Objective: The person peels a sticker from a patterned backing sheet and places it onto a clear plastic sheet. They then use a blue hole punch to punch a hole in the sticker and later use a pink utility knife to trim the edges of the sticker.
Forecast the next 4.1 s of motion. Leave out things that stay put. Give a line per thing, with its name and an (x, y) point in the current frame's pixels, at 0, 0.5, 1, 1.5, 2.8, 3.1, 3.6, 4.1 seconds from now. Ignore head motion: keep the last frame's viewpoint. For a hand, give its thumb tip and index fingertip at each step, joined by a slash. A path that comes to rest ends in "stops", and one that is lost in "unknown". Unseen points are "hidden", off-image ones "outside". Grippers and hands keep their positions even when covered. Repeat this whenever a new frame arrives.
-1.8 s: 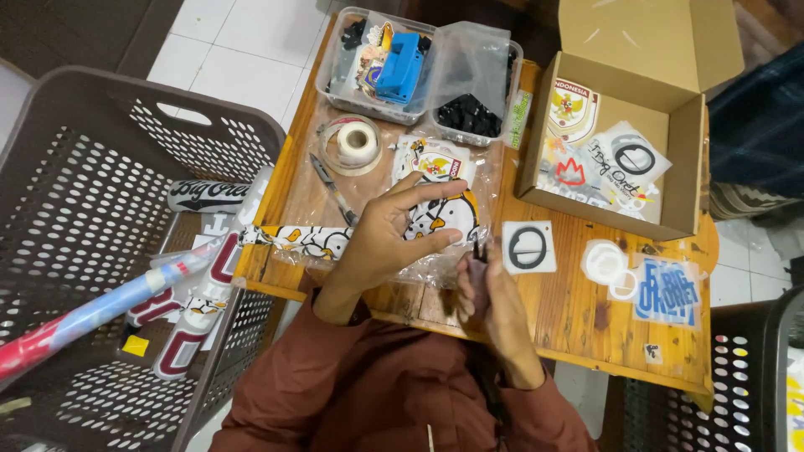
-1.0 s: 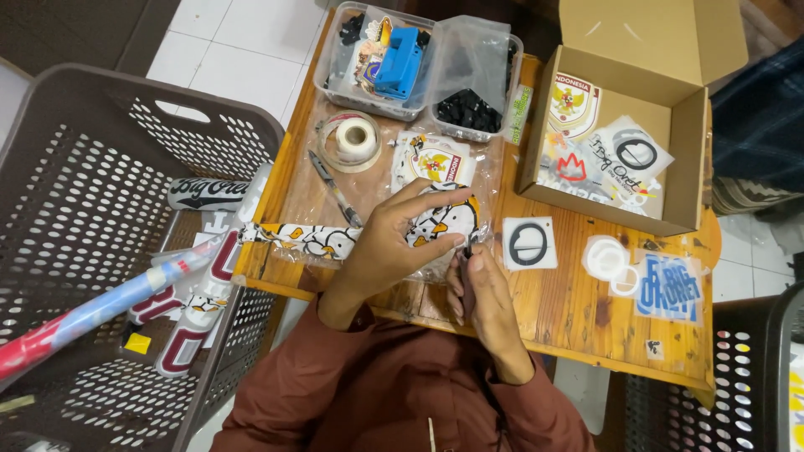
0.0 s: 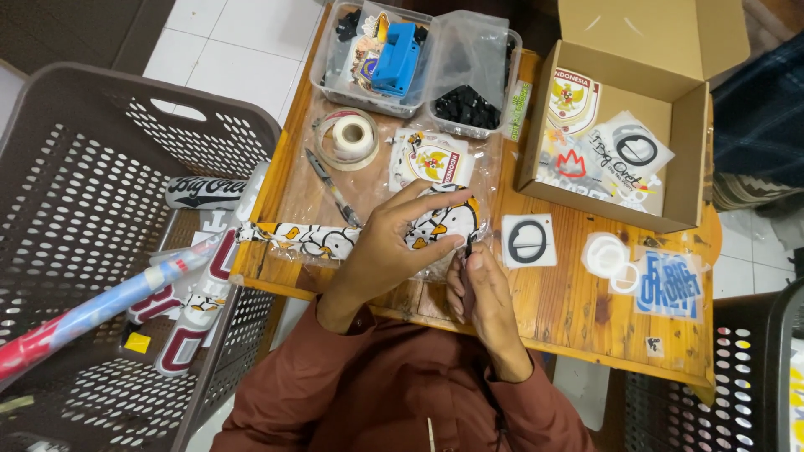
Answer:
pink thread snips: (466, 279) (466, 279) (467, 279) (469, 279) (466, 274) (500, 253) (514, 255) (513, 250)
left hand: (463, 241)/(471, 196) (463, 243)/(469, 196) (462, 248)/(468, 201) (466, 252)/(473, 201) (463, 267)/(468, 202) (458, 271)/(469, 209) (462, 248)/(472, 205) (467, 255)/(473, 207)
right hand: (478, 256)/(453, 264) (477, 258)/(454, 267) (479, 256)/(454, 264) (480, 255)/(456, 262) (477, 262)/(459, 272) (476, 249)/(477, 233) (482, 249)/(478, 248) (499, 250)/(486, 242)

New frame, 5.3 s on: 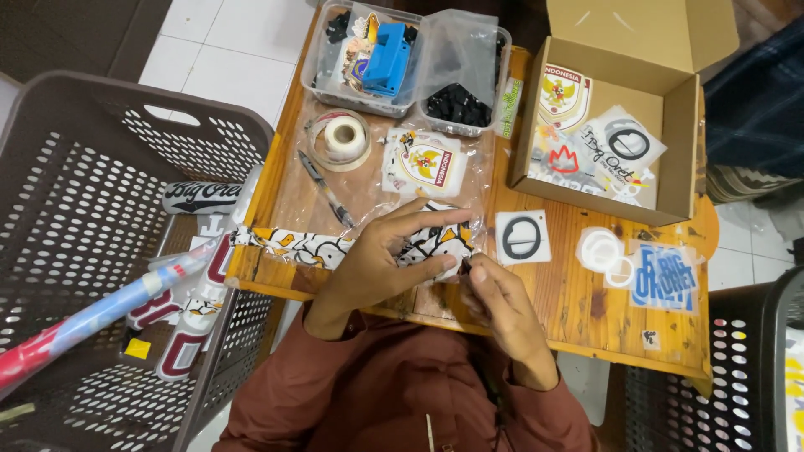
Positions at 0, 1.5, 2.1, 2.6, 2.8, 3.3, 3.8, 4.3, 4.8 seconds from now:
pink thread snips: (469, 275) (478, 276) (530, 254) (515, 247) (522, 246) (525, 244) (535, 269) (487, 286) (486, 279)
left hand: (459, 264)/(473, 211) (465, 275)/(479, 219) (462, 277)/(472, 217) (451, 232)/(465, 214) (456, 234)/(463, 216) (461, 244)/(461, 205) (464, 264)/(468, 221) (461, 271)/(468, 227) (466, 272)/(476, 224)
right hand: (479, 268)/(453, 286) (480, 256)/(469, 282) (508, 258)/(496, 243) (478, 252)/(480, 251) (482, 247)/(485, 248) (487, 243)/(492, 244) (553, 265)/(511, 254) (492, 275)/(464, 290) (490, 264)/(471, 283)

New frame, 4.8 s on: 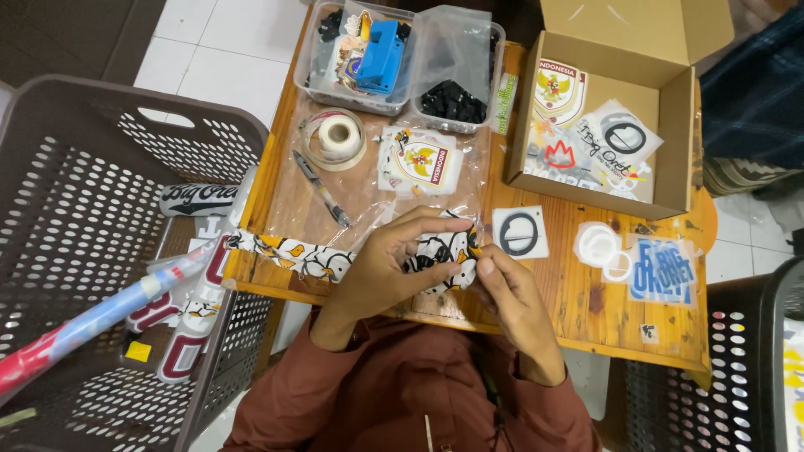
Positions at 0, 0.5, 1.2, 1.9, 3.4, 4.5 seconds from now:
left hand: (461, 270)/(471, 222) (461, 264)/(470, 218) (465, 266)/(472, 217) (461, 271)/(472, 223) (468, 284)/(484, 231) (465, 294)/(470, 205)
right hand: (486, 262)/(467, 281) (488, 259)/(467, 263) (487, 256)/(466, 259) (486, 252)/(466, 255) (485, 254)/(468, 261) (481, 257)/(465, 261)

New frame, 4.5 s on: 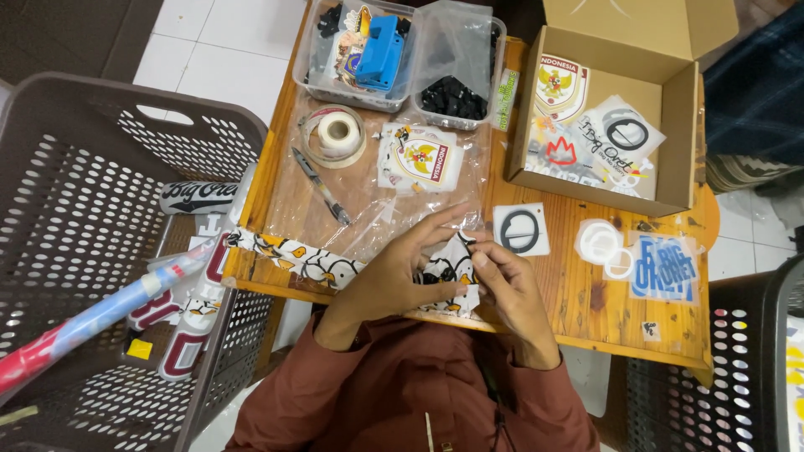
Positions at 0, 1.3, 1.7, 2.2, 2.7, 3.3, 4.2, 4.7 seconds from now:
duck-patterned fabric piece: (347, 270) (344, 264) (343, 263) (343, 263) (373, 256) (291, 279) (248, 307) (248, 307)
pink thread snips: (481, 274) (471, 262) (469, 265) (470, 270) (479, 249) (426, 240) (380, 215) (380, 215)
thin patterned fabric strip: hidden hidden hidden hidden (456, 241) (457, 241) (458, 242) (478, 214)
left hand: (465, 292)/(470, 202) (455, 243)/(468, 238) (455, 252)/(464, 239) (459, 260)/(468, 244) (401, 207)/(398, 186) (352, 398)/(361, 394) (345, 364)/(350, 355) (476, 250)/(467, 194)
right hand: (481, 255)/(465, 259) (474, 253)/(467, 277) (474, 255)/(468, 276) (470, 256)/(463, 278) (441, 250)/(452, 215) (425, 256)/(414, 212) (455, 253)/(455, 236) (485, 209)/(490, 194)

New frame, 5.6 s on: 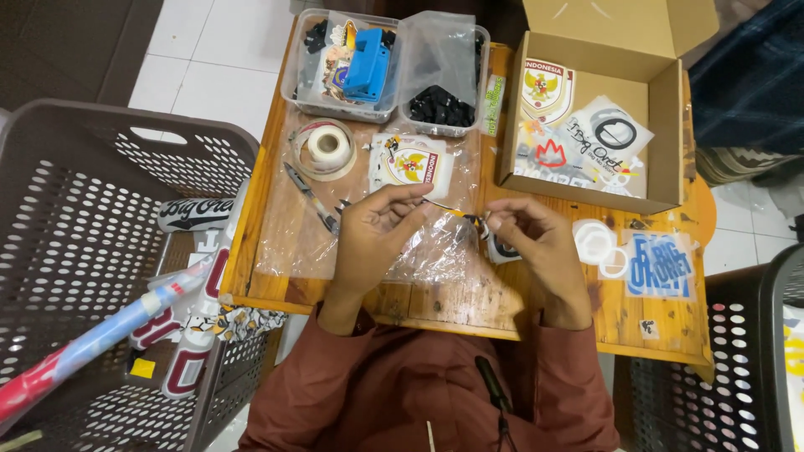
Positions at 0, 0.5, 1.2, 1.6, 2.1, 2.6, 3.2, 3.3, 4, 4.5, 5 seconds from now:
thin patterned fabric strip: (462, 215) (475, 245) (474, 242) (503, 278) (526, 274) (524, 273) (525, 277) (526, 277) (522, 271) (516, 266) (514, 271)
left hand: (432, 210)/(430, 188) (474, 239)/(484, 220) (463, 239)/(466, 241) (481, 269)/(457, 281) (508, 266)/(501, 273) (501, 267)/(501, 271) (507, 270)/(510, 269) (507, 269)/(505, 268) (506, 261)/(490, 266) (511, 265)/(503, 271) (504, 272)/(505, 273)
right hand: (490, 224)/(490, 206) (471, 281)/(471, 216) (480, 240)/(472, 247) (478, 283)/(473, 272) (508, 273)/(502, 265) (511, 272)/(502, 268) (509, 267)/(496, 264) (511, 267)/(498, 264) (510, 270)/(505, 264) (518, 264)/(509, 270) (517, 266)/(506, 265)

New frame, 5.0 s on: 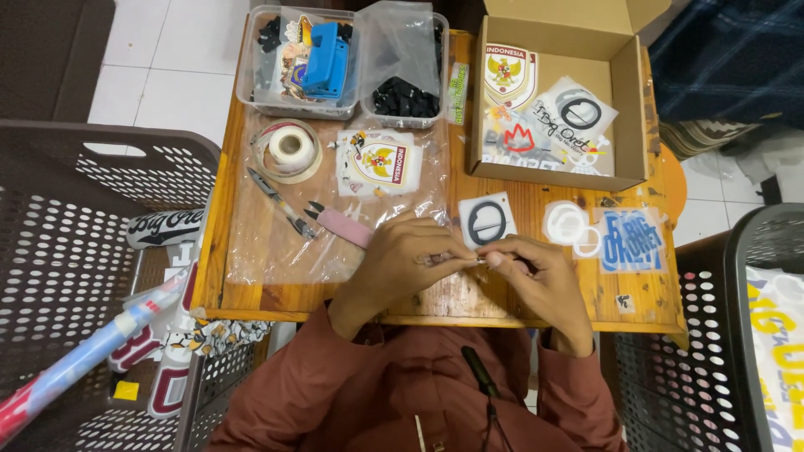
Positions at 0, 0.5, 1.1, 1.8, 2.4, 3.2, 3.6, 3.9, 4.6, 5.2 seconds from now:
thin patterned fabric strip: (485, 260) (490, 254) (487, 255) (494, 257) (504, 228) (503, 229) (500, 229) (499, 229) (504, 151) (492, 146)
square sticker with black ring logo: (487, 221) (487, 221) (487, 221) (487, 221) (487, 221) (495, 222) (498, 223) (498, 222) (476, 167) (466, 159)
left hand: (474, 262)/(475, 263) (474, 261)/(470, 239) (469, 254)/(469, 261) (469, 257)/(478, 254) (488, 216)/(481, 194) (498, 212)/(489, 198) (494, 213)/(490, 200) (496, 207)/(501, 194) (475, 158)/(482, 143) (475, 156)/(482, 138)
right hand: (487, 255)/(477, 255) (484, 253)/(478, 250) (485, 254)/(474, 260) (478, 262)/(475, 255) (503, 232)/(504, 229) (497, 236)/(501, 233) (497, 237)/(501, 236) (496, 236)/(502, 236) (507, 158)/(508, 159) (494, 151)/(494, 150)

